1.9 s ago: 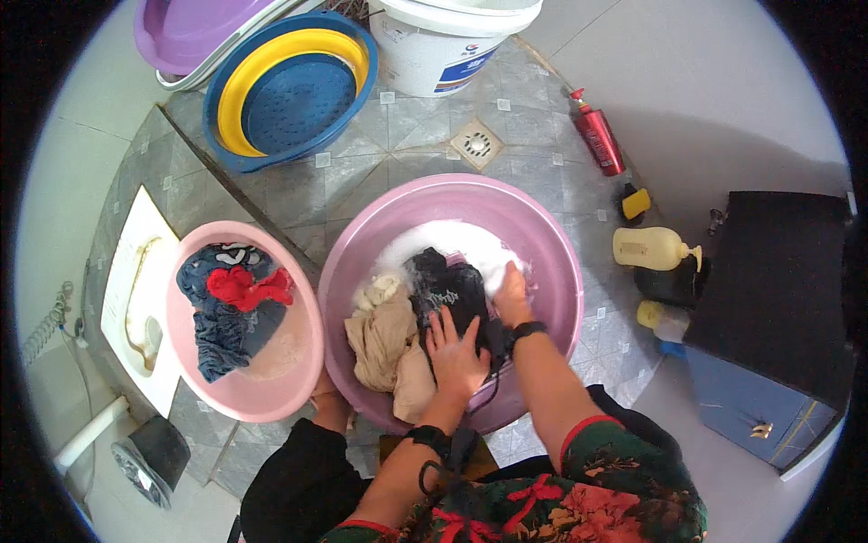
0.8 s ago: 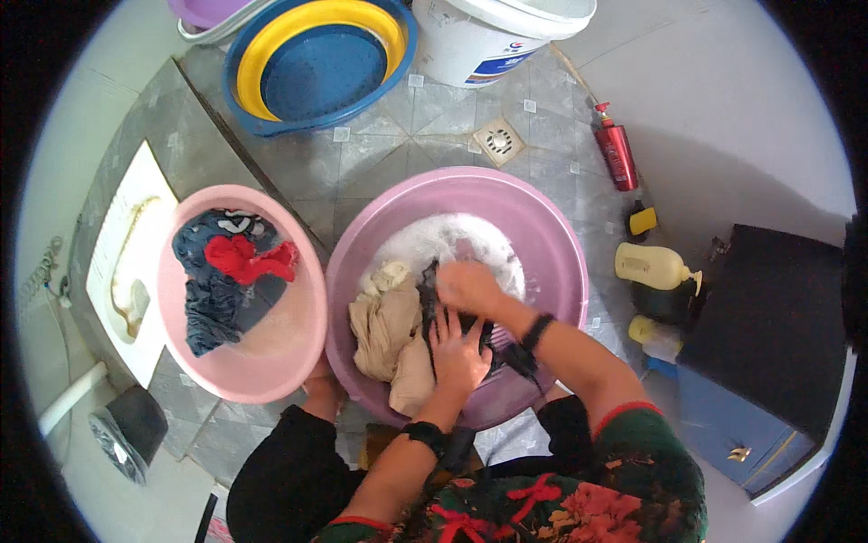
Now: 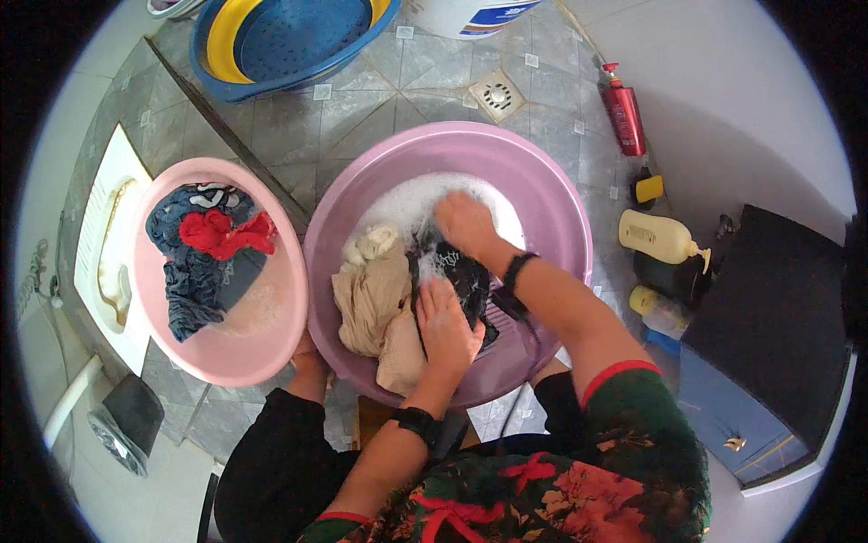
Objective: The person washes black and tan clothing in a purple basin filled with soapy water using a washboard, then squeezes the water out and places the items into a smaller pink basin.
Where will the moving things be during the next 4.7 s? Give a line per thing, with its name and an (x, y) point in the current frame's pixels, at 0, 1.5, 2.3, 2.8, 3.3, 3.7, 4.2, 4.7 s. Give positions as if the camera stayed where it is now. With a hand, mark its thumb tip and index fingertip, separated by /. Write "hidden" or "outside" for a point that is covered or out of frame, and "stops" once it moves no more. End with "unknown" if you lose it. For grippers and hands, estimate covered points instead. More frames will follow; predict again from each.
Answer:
black garment: (457, 274) (432, 254) (451, 266) (453, 270) (462, 278) (430, 275) (442, 258) (440, 254)
left hand: (476, 323)/(443, 282) (473, 318)/(442, 278) (478, 333)/(480, 306) (478, 333)/(462, 295) (476, 328)/(446, 286) (472, 330)/(442, 288) stops
right hand: (442, 227)/(446, 225) (441, 255)/(450, 255) (440, 215)/(448, 206) (443, 208)/(447, 206) (434, 224)/(436, 219) (432, 274)/(434, 268) (437, 292)/(450, 287) (441, 290)/(454, 285)

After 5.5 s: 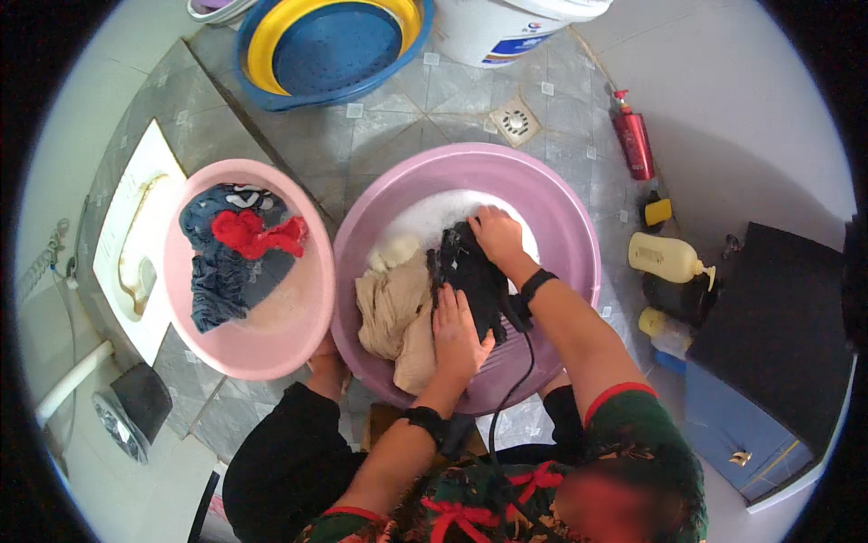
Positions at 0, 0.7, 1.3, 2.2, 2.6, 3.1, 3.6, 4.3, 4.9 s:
black garment: (472, 276) (514, 315) (467, 303) (466, 301) (445, 292) (446, 299) (459, 307) (450, 296) (473, 302)
left hand: (488, 331)/(457, 290) (486, 324)/(470, 273) (457, 349)/(465, 322) (480, 350)/(482, 319) (481, 352)/(481, 322) (479, 347)/(477, 317) (476, 342)/(453, 307) (476, 343)/(454, 305) (481, 341)/(459, 301)
right hand: (468, 223)/(479, 218) (596, 316)/(595, 289) (505, 260)/(500, 251) (472, 264)/(473, 258) (454, 307)/(457, 297) (461, 320)/(461, 310) (466, 295)/(470, 288) (464, 294)/(464, 287) (464, 261)/(464, 255)

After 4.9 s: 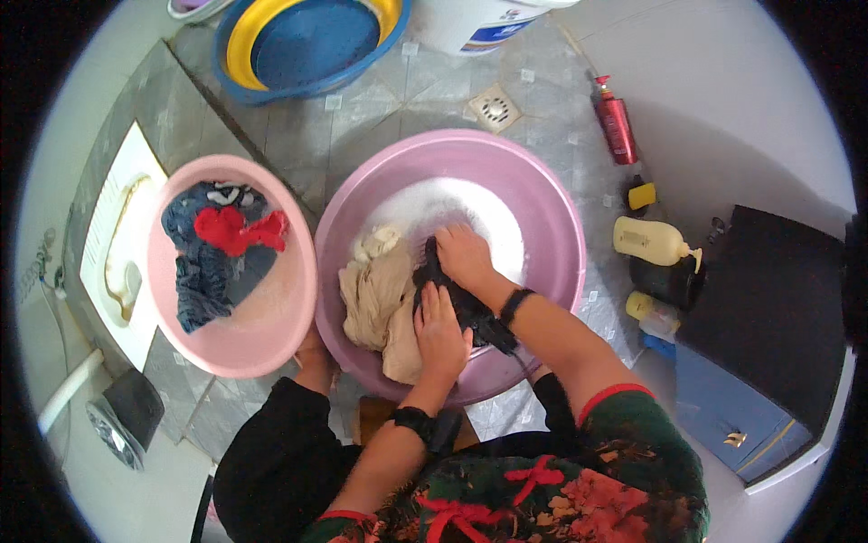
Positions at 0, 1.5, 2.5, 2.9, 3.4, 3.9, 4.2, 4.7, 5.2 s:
black garment: (454, 292) (458, 222) (451, 230) stops
bundle of tan and cream clothes: (378, 299) (378, 299) (406, 325) (394, 318) (366, 323) (392, 331) (439, 350) (402, 388) (169, 369)
purple washboard: (483, 353) (483, 353) (460, 315) (460, 320) (453, 315) (449, 314) stops
left hand: (465, 331)/(440, 292) (467, 239)/(465, 211) (422, 321)/(401, 252) (386, 305)/(371, 247) (346, 308)/(335, 251) (336, 325)/(361, 272) (349, 357)/(402, 322) (203, 409)/(231, 357) (111, 370)/(101, 337)
right hand: (444, 251)/(443, 245) (483, 232)/(498, 232) (494, 267)/(506, 263) (488, 277)/(501, 272) (487, 276)/(491, 271) (483, 275)/(485, 269) (482, 273)/(485, 268) (481, 272)/(488, 263) (488, 270)/(500, 262)

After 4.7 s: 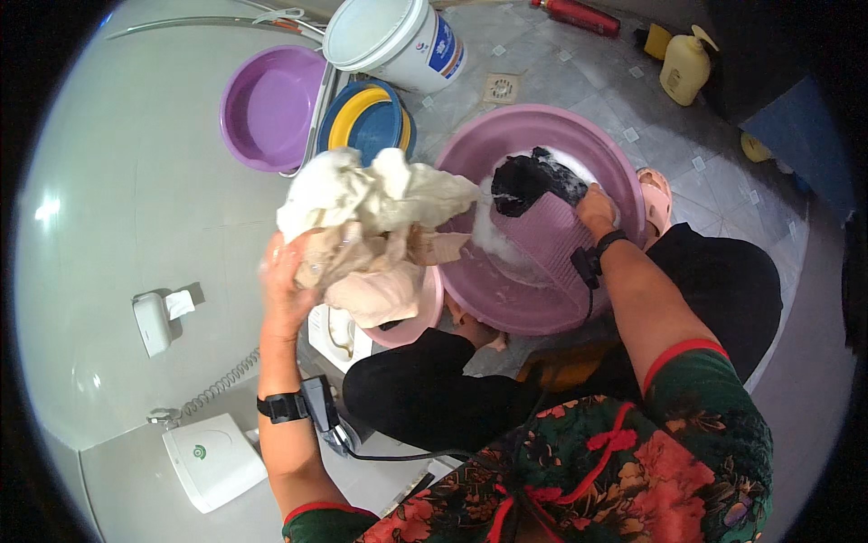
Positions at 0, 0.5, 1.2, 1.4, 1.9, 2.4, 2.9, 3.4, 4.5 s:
black garment: (533, 181) (533, 181) (533, 181) (533, 181) (533, 181) (531, 177) (540, 180) (510, 219) (544, 191)
bundle of tan and cream clothes: (373, 236) (328, 285) (399, 292) (403, 297) (412, 290) (397, 283) stops
purple washboard: (553, 248) (564, 246) (575, 244) (579, 243) (568, 247) stops
left hand: (321, 272)/(312, 233) (307, 308)/(297, 282) (422, 276)/(403, 253) (444, 279)/(425, 253) (420, 267)/(420, 252) (436, 207)/(437, 168) (530, 214)/(511, 199) (539, 245)/(516, 219) (518, 215)/(504, 194)
right hand: (587, 201)/(592, 191) (593, 196)/(604, 185) (601, 199)/(611, 189) (607, 201)/(616, 189) (593, 202)/(606, 184) (567, 176)/(569, 168) (552, 146)/(548, 141) (516, 210)/(515, 201) (551, 164)/(568, 154)

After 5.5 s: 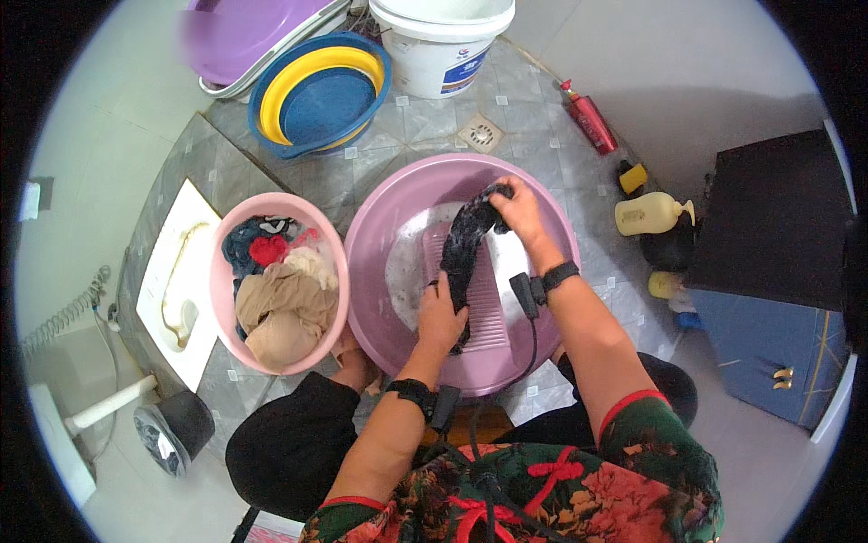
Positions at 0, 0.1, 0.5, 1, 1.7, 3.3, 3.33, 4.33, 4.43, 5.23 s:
black garment: (467, 239) (462, 253) (456, 257) (458, 260) (447, 256) (451, 265) (450, 260) (425, 273) (445, 280) (438, 284)
left hand: (466, 310)/(445, 273) (465, 320)/(458, 279) (469, 326)/(467, 298) (473, 321)/(466, 294) (473, 318)/(468, 290) (458, 280)/(461, 265) (448, 277)/(455, 263) (416, 311)/(399, 311) (411, 304)/(396, 307) (420, 297)/(416, 285)
right hand: (490, 200)/(495, 187) (475, 228)/(478, 207) (446, 265)/(452, 255) (448, 249)/(457, 236) (444, 258)/(450, 250) (491, 251)/(485, 245) (499, 246)/(490, 243) (503, 272)/(501, 274) (513, 265)/(510, 269) (470, 309)/(469, 288)

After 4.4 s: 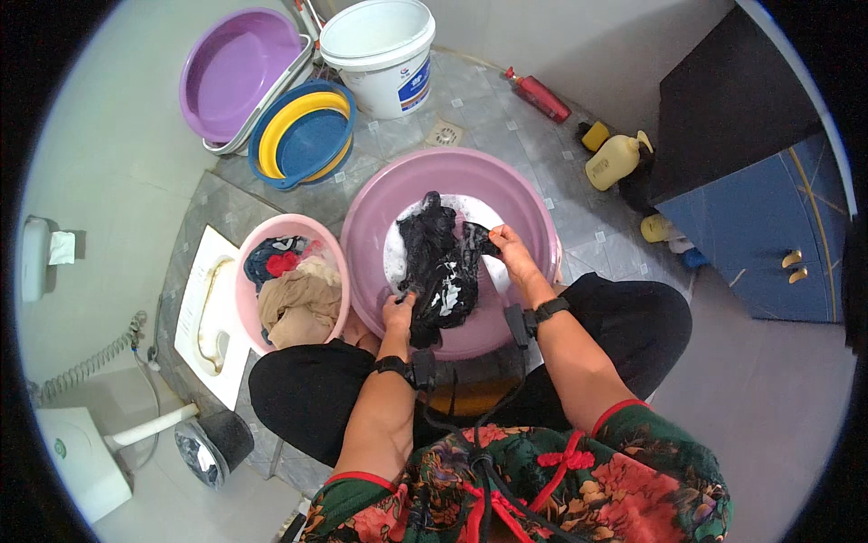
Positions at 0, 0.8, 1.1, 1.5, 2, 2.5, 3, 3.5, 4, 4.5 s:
black garment: (439, 266) (428, 265) (419, 261) (415, 266) (451, 272) (442, 260) (433, 267) (437, 274) (431, 270) (445, 271)
left hand: (411, 291)/(401, 298) (404, 270)/(401, 263) (388, 254)/(387, 245) (376, 216)/(384, 212) (425, 230)/(435, 222) (408, 225)/(420, 218) (396, 218)/(409, 215) (409, 218)/(420, 222) (389, 232)/(398, 240) (409, 228)/(417, 245)
right hand: (488, 233)/(487, 237) (445, 269)/(439, 250) (451, 260)/(438, 244) (448, 253)/(426, 240) (445, 233)/(436, 218) (463, 221)/(466, 218) (447, 211)/(447, 214) (433, 226)/(439, 244) (386, 238)/(386, 249) (401, 242)/(406, 255)

